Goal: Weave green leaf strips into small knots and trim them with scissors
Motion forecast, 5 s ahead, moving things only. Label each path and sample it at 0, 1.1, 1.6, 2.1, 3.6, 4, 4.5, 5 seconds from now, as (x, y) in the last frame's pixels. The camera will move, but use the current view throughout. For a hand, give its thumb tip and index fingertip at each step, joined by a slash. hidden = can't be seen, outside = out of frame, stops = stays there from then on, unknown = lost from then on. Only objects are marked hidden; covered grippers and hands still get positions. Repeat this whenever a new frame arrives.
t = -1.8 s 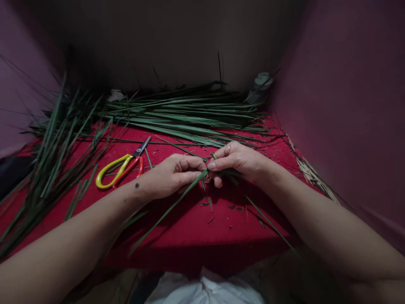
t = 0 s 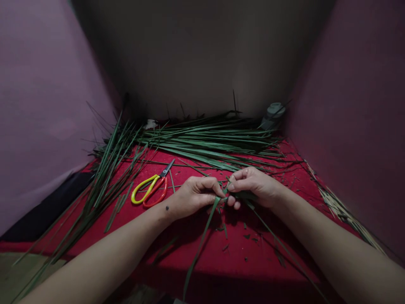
woven green leaf strip: (223, 193) (233, 189) (231, 183) (229, 182) (226, 189) stops
thin metal needle: (176, 186) hidden hidden (222, 182) hidden hidden hidden hidden
left hand: (224, 200)/(223, 200) (201, 175)/(200, 179) (191, 175)/(189, 176) (224, 181)/(219, 182) (226, 192)/(223, 195) (226, 192)/(223, 198) (226, 192)/(223, 199) (223, 189)/(223, 192)
right hand: (228, 190)/(234, 191) (236, 189)/(238, 190) (231, 182)/(236, 185) (227, 189)/(231, 189) stops

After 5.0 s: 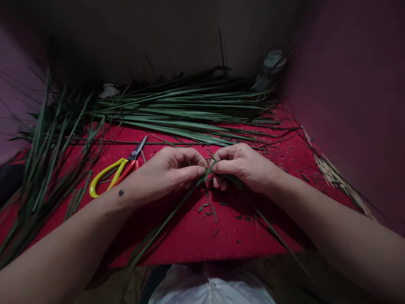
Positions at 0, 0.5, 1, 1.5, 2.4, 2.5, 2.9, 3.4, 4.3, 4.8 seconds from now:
left hand: (207, 171)/(209, 174) (200, 160)/(201, 158) (209, 164)/(209, 163) (206, 164)/(207, 168) (204, 168)/(207, 167) (204, 169)/(207, 168) (205, 168)/(207, 170) (206, 169)/(205, 173) (214, 175)/(211, 180) (208, 170)/(207, 177)

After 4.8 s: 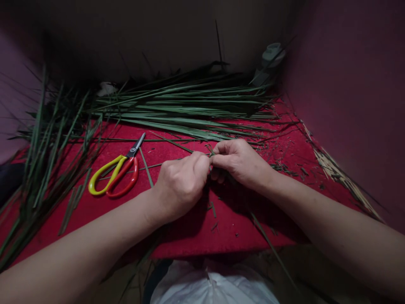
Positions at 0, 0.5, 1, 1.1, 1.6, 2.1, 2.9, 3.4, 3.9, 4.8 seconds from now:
woven green leaf strip: (211, 157) (212, 155) (233, 132) (235, 130) (255, 116) (273, 107) (244, 122) (229, 131) (227, 143) (229, 140)
left hand: (206, 166)/(204, 172) (195, 164)/(197, 168) (114, 165)/(124, 178) (101, 160)/(109, 173) (68, 111)/(69, 109) (49, 100)/(52, 103) (179, 119)/(178, 119) (223, 129)/(225, 133) (225, 133)/(223, 139) (161, 99)/(168, 105)
right hand: (213, 165)/(214, 168) (212, 159)/(216, 163) (229, 135)/(234, 137) (231, 132)/(237, 135) (254, 113)/(257, 110) (267, 105)/(272, 101) (241, 120)/(243, 122) (231, 133)/(234, 140) (229, 146)/(230, 150) (230, 141)/(234, 142)

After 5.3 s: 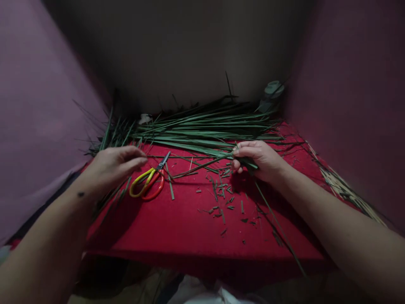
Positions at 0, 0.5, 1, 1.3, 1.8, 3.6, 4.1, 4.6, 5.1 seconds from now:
woven green leaf strip: (234, 155) (240, 150) (237, 153) (235, 155) (229, 168) (239, 148) (225, 161) (222, 166) (225, 169)
yellow and red scissors: (153, 177) (152, 184) (151, 197) (185, 191) (186, 184) (152, 180) (151, 176) stops
right hand: (234, 155)/(236, 156) (238, 149)/(241, 151) (235, 152)/(241, 155) (234, 154)/(236, 158) (230, 170)/(236, 171) (236, 148)/(239, 150) (225, 165)/(228, 169) (224, 168)/(228, 167) (228, 169)/(230, 169)

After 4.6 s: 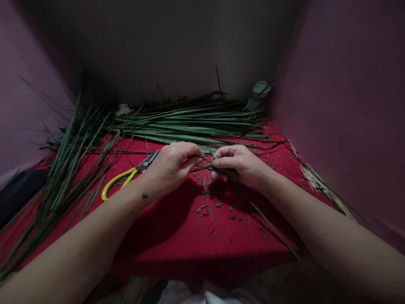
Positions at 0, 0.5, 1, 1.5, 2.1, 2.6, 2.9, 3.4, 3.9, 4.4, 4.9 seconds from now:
woven green leaf strip: (211, 164) (214, 166) (213, 167) (210, 168) (207, 170) (208, 171) (208, 172) (204, 173) (207, 168) (205, 170) (204, 174)
left hand: (203, 160)/(204, 161) (195, 151)/(194, 155) (190, 144)/(190, 145) (204, 160)/(198, 166) (208, 165)/(205, 168) (206, 164)/(209, 160) (207, 165)/(206, 168) (207, 165)/(198, 171) (205, 164)/(197, 174) (206, 167)/(199, 175) (207, 167)/(205, 169)
right hand: (214, 165)/(217, 165) (217, 167)/(219, 167) (214, 168)/(216, 168) (212, 171)/(213, 170) (210, 175)/(208, 176) (210, 173)/(211, 175) (209, 176)/(210, 178) (207, 176)/(203, 182) (211, 168)/(211, 170) (211, 172)/(206, 177) (211, 174)/(204, 181)

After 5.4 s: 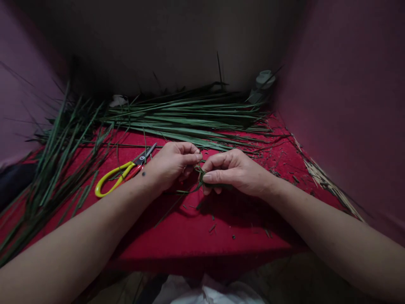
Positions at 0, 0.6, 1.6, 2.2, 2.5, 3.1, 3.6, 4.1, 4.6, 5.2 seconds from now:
woven green leaf strip: (201, 175) (206, 162) (210, 157) (209, 163) (208, 164) (208, 163) (208, 166) (207, 168) (217, 163) (218, 161)
left hand: (206, 158)/(199, 158) (211, 170)/(201, 171) (205, 158)/(206, 155) (207, 160)/(199, 171) (206, 166)/(206, 175) (205, 165)/(206, 174) (207, 159)/(212, 153) (208, 159)/(212, 160) (214, 171)/(222, 181) (216, 174)/(220, 180)
right hand: (203, 179)/(204, 182) (206, 162)/(206, 158) (214, 155)/(216, 150) (211, 162)/(212, 159) (211, 163)/(211, 161) (211, 162)/(211, 161) (209, 165)/(210, 166) (207, 168)/(208, 168) (210, 161)/(214, 158) (211, 157)/(216, 156)

